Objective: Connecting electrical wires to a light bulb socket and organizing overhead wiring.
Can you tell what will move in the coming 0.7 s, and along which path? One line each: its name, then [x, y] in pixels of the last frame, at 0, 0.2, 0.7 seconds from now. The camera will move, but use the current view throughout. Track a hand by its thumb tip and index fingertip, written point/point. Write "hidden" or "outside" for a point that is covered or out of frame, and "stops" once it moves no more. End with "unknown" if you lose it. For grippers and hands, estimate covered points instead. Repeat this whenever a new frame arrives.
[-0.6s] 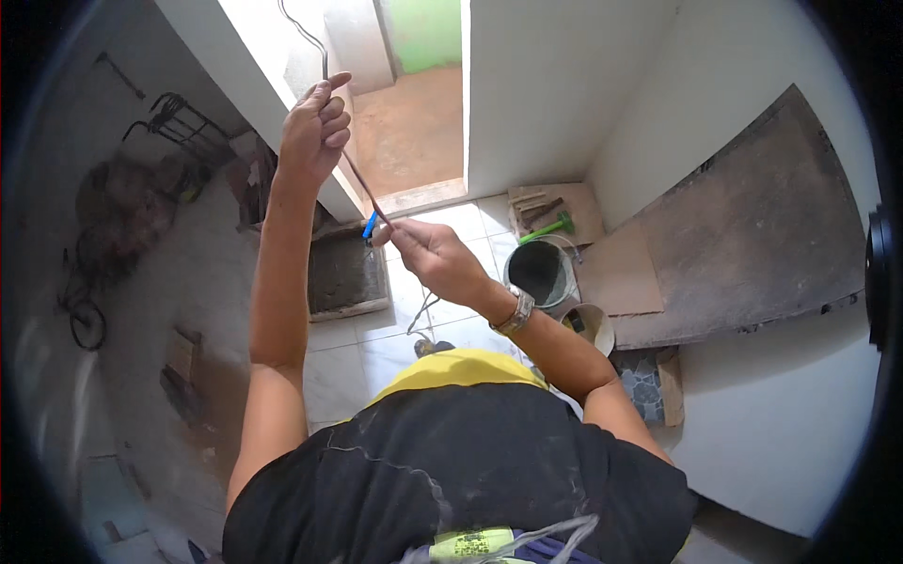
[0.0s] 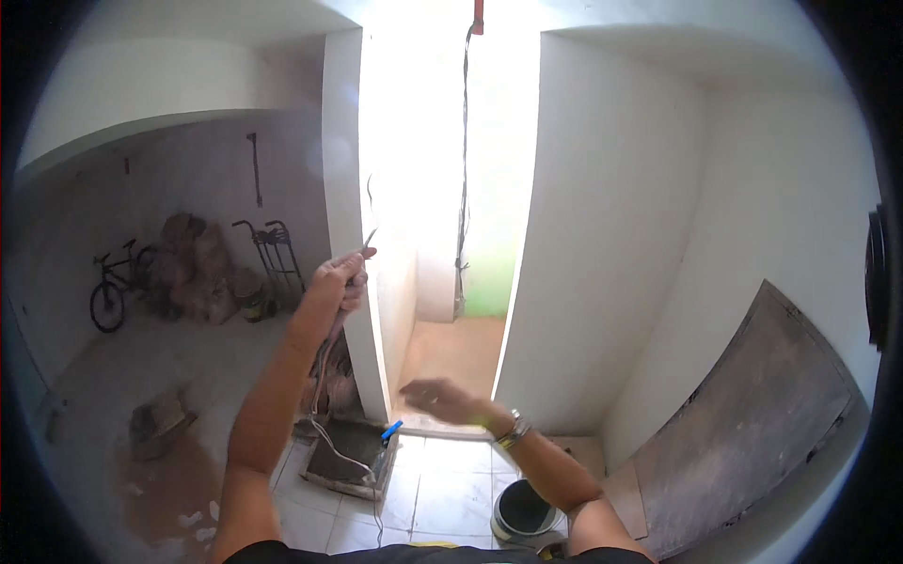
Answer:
loose brown-grey electrical wire: [320, 378] [324, 347] [452, 300]
left hand: [359, 255]/[372, 252] [362, 202]/[378, 199] [462, 244]/[460, 210]
right hand: [407, 395]/[403, 389] [443, 227]/[432, 230] [470, 133]/[463, 132]

